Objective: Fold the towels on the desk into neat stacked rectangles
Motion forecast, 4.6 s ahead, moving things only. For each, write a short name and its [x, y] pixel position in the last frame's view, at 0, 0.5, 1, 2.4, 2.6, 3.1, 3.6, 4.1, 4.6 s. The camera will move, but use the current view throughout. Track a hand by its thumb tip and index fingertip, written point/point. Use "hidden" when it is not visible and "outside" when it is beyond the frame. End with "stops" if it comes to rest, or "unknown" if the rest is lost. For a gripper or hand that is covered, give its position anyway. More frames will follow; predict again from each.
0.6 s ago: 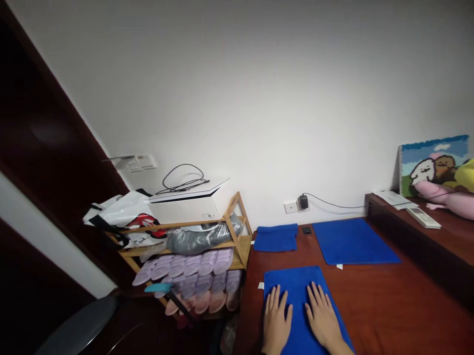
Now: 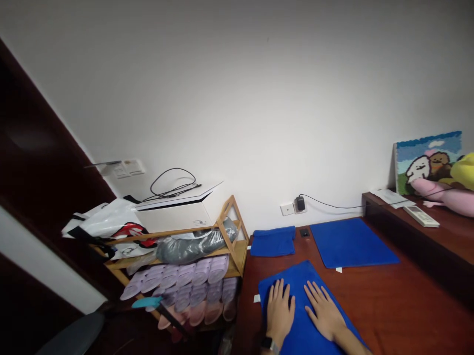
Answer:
blue towel: [301, 311] [297, 311] [304, 325] [306, 328] stops
left hand: [290, 298]/[289, 284] [274, 315]/[267, 301] [274, 323]/[271, 303] [287, 291]/[280, 276] [276, 293]/[268, 279] [306, 285]/[302, 268] [272, 291]/[266, 277] [278, 288]/[275, 273] [285, 298]/[280, 282]
right hand: [304, 306]/[303, 286] [306, 298]/[301, 282] [313, 298]/[312, 281] [320, 284]/[322, 270] stops

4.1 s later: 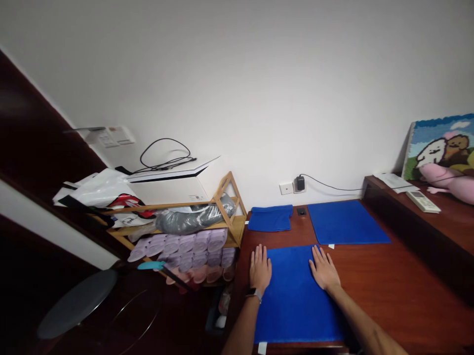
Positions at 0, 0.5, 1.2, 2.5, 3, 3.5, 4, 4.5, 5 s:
left hand: [271, 259]/[269, 245] [277, 267]/[273, 254] [272, 267]/[270, 253] [263, 299]/[257, 281] [254, 310]/[249, 291] [246, 312]/[243, 294] [310, 297]/[309, 277] [263, 301]/[258, 281] [263, 301]/[258, 282]
right hand: [310, 259]/[313, 247] [312, 259]/[313, 247] [315, 277]/[316, 261] [320, 303]/[322, 283] [322, 305]/[322, 283] [328, 305]/[328, 284] [321, 299]/[320, 279] [317, 286]/[317, 270] [311, 261]/[313, 248]

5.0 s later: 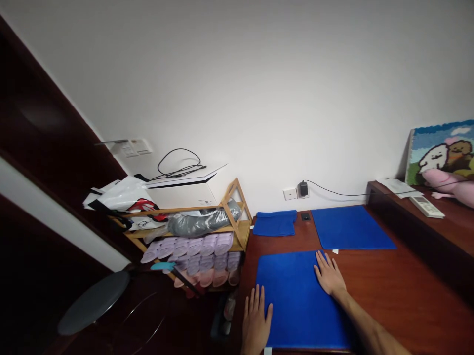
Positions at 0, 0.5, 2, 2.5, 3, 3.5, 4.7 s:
blue towel: [301, 298] [301, 298] outside [402, 354] [351, 195] [348, 225] [350, 229]
left hand: [268, 306]/[263, 286] [298, 271]/[294, 256] [265, 337]/[271, 330] [312, 280]/[309, 278] [315, 197]/[314, 196] [324, 244]/[328, 246] [265, 272]/[268, 260]
right hand: [315, 267]/[318, 254] [316, 265]/[317, 253] outside/[406, 335] [463, 291]/[447, 283] [398, 187]/[392, 185] [390, 245]/[385, 243] [289, 240]/[285, 238]

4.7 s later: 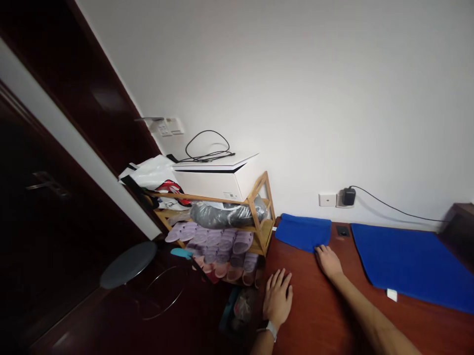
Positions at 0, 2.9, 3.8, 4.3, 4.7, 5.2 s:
blue towel: [303, 232] outside outside stops
left hand: [287, 287]/[292, 273] [224, 333]/[222, 321] [283, 327]/[280, 303] [277, 337]/[274, 312] [287, 278]/[286, 263] [287, 280]/[286, 264]

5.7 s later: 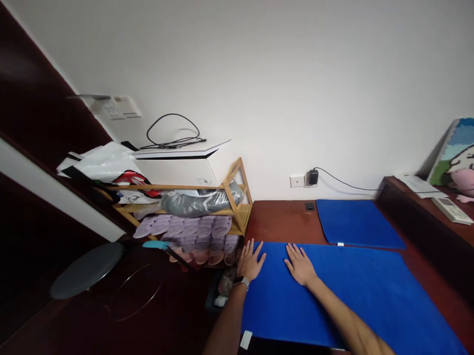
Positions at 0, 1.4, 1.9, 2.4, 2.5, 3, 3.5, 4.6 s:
right hand: [284, 259]/[285, 245] [286, 256]/[287, 243] [387, 264]/[390, 252] [361, 253]/[362, 237] [326, 252]/[326, 239] [352, 261]/[355, 248] [390, 261]/[394, 252] [390, 260]/[394, 250]

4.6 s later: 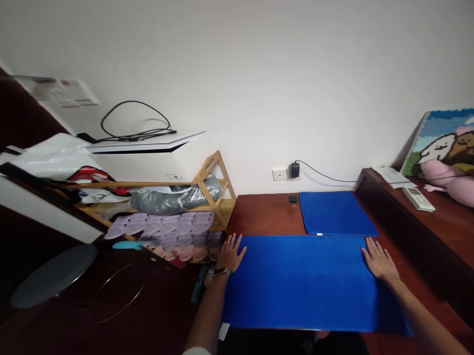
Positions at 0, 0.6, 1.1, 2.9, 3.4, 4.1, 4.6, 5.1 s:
blue towel: [308, 281] [308, 281] [308, 281] [308, 281] [315, 285] [267, 295] [255, 286] [259, 294]
left hand: [244, 247]/[240, 235] [239, 296]/[240, 277] [238, 293]/[239, 274] [409, 344]/[401, 323] unknown
right hand: [363, 250]/[367, 240] [260, 292]/[264, 270] [389, 304]/[376, 277] [369, 246]/[364, 238] [365, 239]/[366, 239] [245, 232]/[245, 233] [233, 245]/[230, 242] [241, 238]/[244, 237]

